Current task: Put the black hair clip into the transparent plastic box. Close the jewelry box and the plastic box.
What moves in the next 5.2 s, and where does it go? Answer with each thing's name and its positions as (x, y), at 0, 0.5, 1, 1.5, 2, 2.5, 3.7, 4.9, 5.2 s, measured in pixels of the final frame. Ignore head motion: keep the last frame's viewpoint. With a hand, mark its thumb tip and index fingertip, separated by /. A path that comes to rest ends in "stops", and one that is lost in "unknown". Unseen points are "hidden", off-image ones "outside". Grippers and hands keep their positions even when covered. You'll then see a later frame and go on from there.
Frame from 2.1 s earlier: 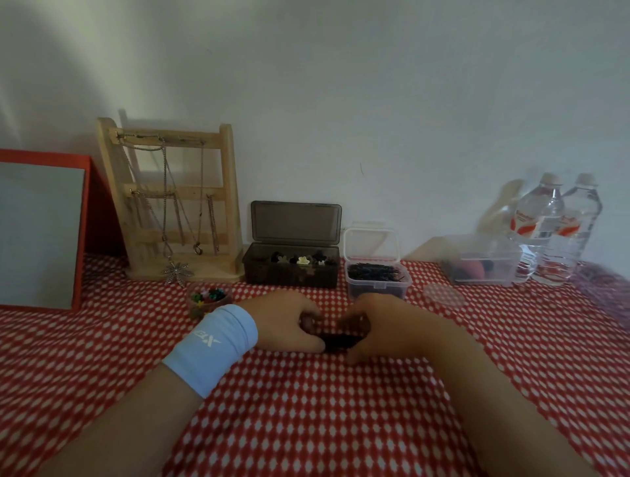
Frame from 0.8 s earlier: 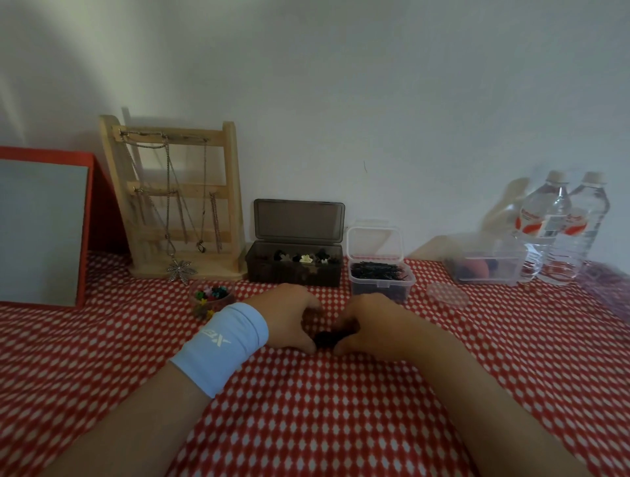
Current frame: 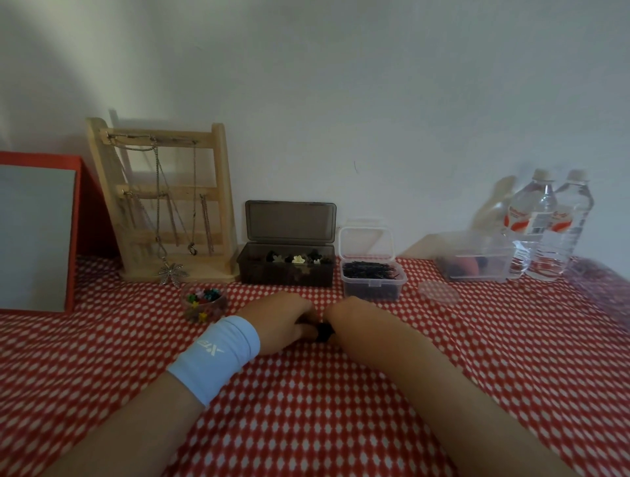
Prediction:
bunch of black hair clips: (324, 331) (353, 299) (373, 238) (369, 251) (383, 250) (383, 250) (383, 250) (383, 250) hidden
single black hairpin: hidden hidden hidden hidden (401, 269) (381, 255) hidden hidden hidden
left hand: (319, 328)/(323, 324) (319, 293)/(327, 291) (348, 240)/(357, 238) (351, 252)/(360, 250) (378, 279)/(374, 249) (343, 232)/(352, 220) (363, 269)/(364, 243) (333, 216)/(345, 205) (364, 268)/(363, 266)
right hand: (338, 335)/(332, 316) (351, 302)/(351, 316) (369, 250)/(367, 252) (369, 269)/(358, 257) (402, 271)/(395, 265) (390, 250)/(386, 252) (369, 274)/(369, 273) (401, 210)/(387, 221) (374, 271)/(366, 264)

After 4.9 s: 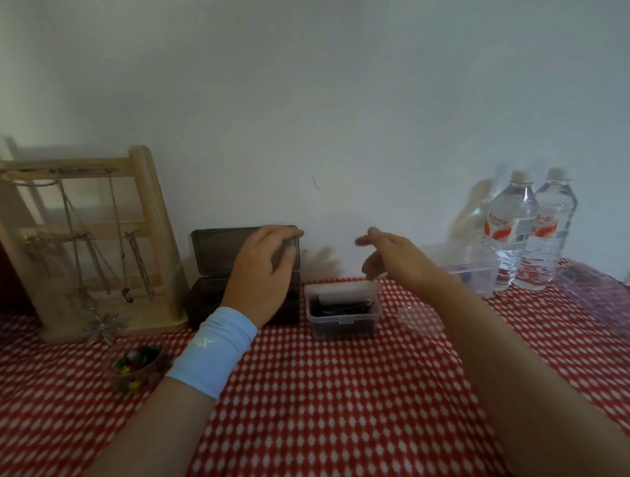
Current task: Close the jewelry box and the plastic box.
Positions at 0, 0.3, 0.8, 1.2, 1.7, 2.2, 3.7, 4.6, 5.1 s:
transparent hinged plastic box: (343, 312) (346, 310) (336, 317) (332, 320) (324, 309) stops
dark hinged jewelry box: (231, 293) (231, 293) (231, 293) (231, 293) (238, 302) (249, 300) (245, 292) stops
small round tub of colorful clips: (139, 368) (139, 368) (139, 368) (139, 368) (139, 368) (139, 368) (139, 368) (310, 327) (324, 346)
left hand: (289, 246)/(302, 231) (331, 303)/(332, 298) (340, 319)/(328, 309) (327, 303)/(323, 307) (226, 251)/(226, 216) (217, 305)/(235, 283) (167, 307)/(184, 297) (327, 344)/(317, 299) (343, 352)/(324, 300)
right hand: (370, 230)/(356, 242) (344, 304)/(335, 295) (343, 325)/(338, 294) (319, 317)/(331, 294) (280, 230)/(293, 214) (273, 301)/(284, 290) (234, 305)/(217, 299) (340, 320)/(328, 315) (389, 322)/(390, 297)

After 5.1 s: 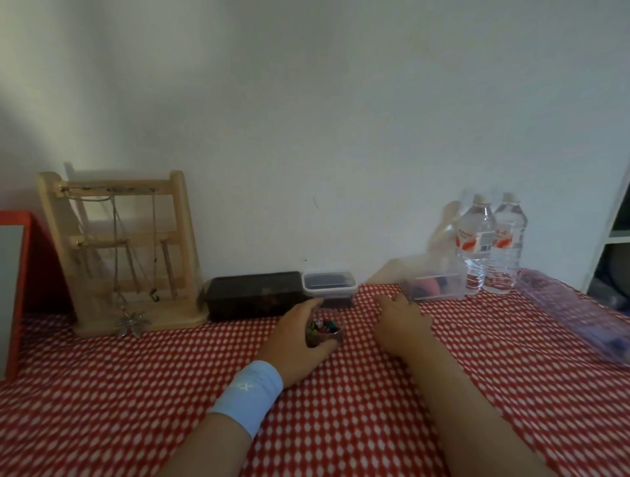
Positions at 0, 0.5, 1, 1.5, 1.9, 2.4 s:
small round tub of colorful clips: (324, 332) (318, 337) (329, 337) (327, 338) (339, 311) (371, 293)
round clear lid: (409, 317) (324, 317) (328, 320) (326, 321) (339, 301) (371, 285)
left hand: (340, 336)/(324, 297) (296, 302)/(307, 297) (315, 315)/(318, 303) (321, 319)/(318, 304) (313, 304)/(312, 291) (322, 291)/(337, 277)
right hand: (377, 317)/(378, 297) (312, 328)/(314, 319) (342, 310)/(329, 301) (332, 319)/(327, 303) (327, 324)/(337, 285) (366, 292)/(374, 279)

